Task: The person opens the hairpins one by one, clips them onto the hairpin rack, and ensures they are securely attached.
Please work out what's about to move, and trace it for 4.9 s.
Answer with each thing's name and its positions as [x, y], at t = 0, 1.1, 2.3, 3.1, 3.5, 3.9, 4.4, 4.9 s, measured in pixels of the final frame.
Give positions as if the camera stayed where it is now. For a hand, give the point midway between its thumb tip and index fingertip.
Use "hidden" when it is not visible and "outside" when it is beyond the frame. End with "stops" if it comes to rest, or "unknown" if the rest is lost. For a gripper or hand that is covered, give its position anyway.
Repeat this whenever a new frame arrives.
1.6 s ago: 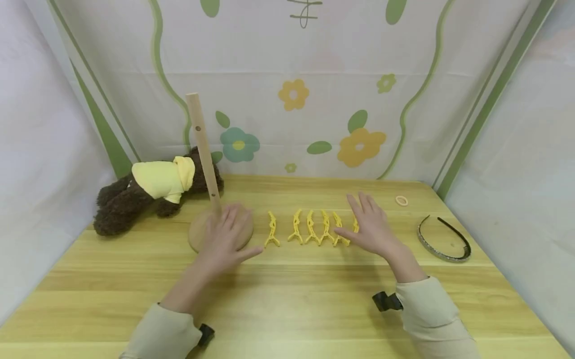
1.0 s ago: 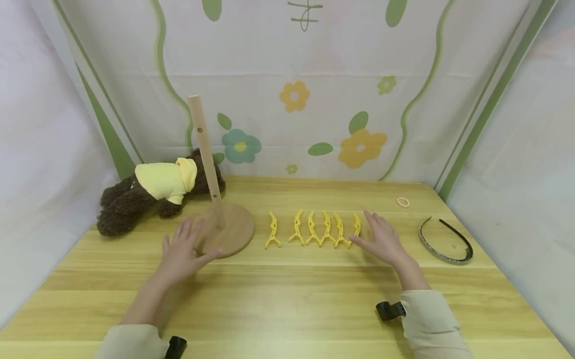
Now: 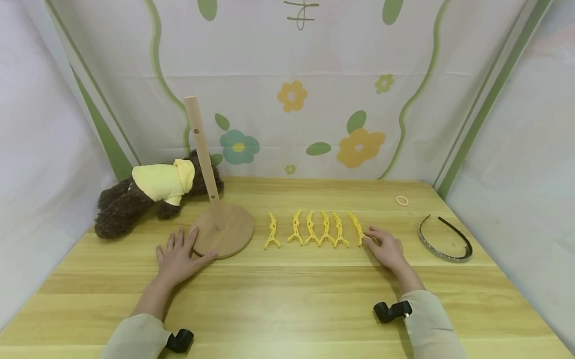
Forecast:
yellow hair clip: [358, 228] [362, 218] [284, 197] [227, 215] [222, 217] stops
right hand: [365, 237] [376, 225] [297, 202] [240, 219] [236, 219] [232, 218] [234, 214] [270, 204]

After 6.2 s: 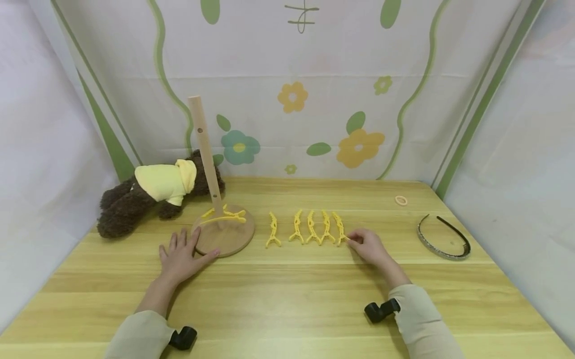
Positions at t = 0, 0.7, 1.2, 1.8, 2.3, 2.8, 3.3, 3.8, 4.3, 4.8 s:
yellow hair clip: [341, 228] [340, 227] [342, 226] [344, 207] [322, 187] [287, 187] [253, 192] [228, 197] [223, 199] [220, 201]
right hand: [349, 242] [346, 243] [352, 240] [358, 215] [339, 194] [303, 191] [268, 195] [243, 197] [237, 200] [234, 202]

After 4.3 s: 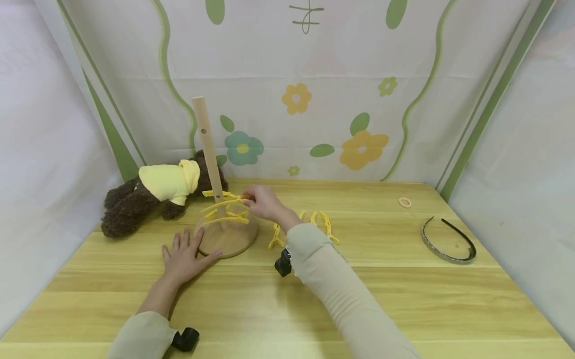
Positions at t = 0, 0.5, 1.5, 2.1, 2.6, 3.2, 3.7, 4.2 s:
right hand: [240, 200] [237, 203] [248, 196] [302, 208] [334, 226] [336, 240] [347, 237] [347, 239]

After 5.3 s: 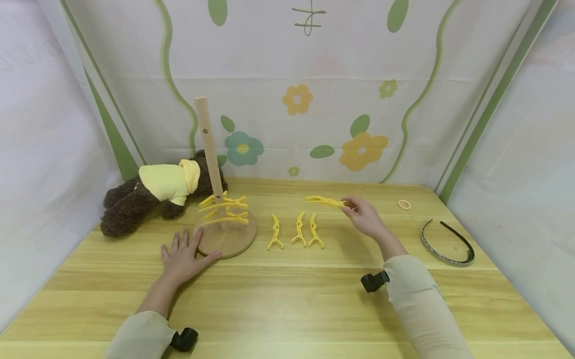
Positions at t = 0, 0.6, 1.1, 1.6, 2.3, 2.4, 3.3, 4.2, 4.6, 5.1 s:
yellow hair clip: [327, 201] [284, 185] [238, 182] [223, 184] [218, 186] stops
yellow hair clip: [314, 230] [314, 230] [314, 230] [314, 230] [314, 230] [314, 230] [314, 230] [314, 230] [323, 228] [329, 226]
right hand: [342, 205] [299, 189] [256, 184] [238, 184] [232, 186] [234, 187] [259, 185] [320, 227] [319, 241] [332, 238]

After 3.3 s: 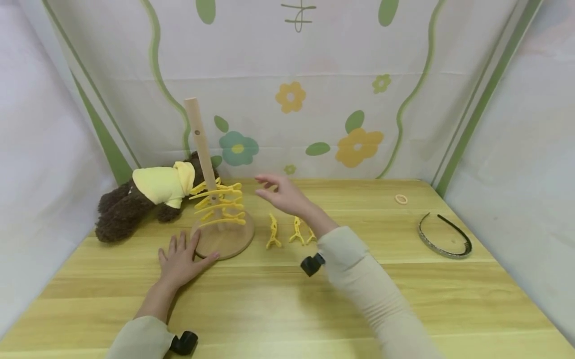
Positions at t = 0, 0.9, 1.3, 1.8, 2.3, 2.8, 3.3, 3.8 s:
yellow hair clip: [311, 236] [311, 236] [313, 228] [318, 226] [322, 226] [326, 220] [316, 191] [285, 172]
right hand: [253, 185] [317, 225] [316, 239] [329, 236] [331, 239] [342, 224] [331, 192] [302, 169]

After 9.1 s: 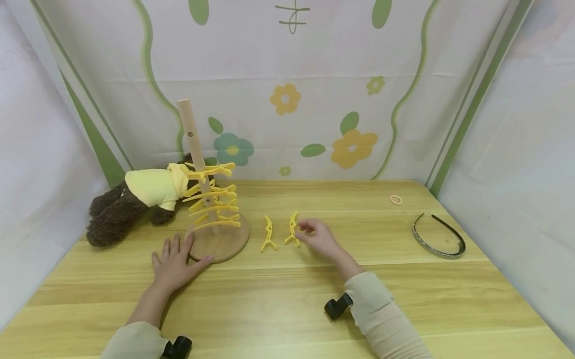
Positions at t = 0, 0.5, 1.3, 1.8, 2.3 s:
yellow hair clip: [293, 228] [293, 227] [296, 228] [300, 227] [303, 214]
right hand: [296, 231] [297, 241] [305, 239] [312, 234] [317, 218]

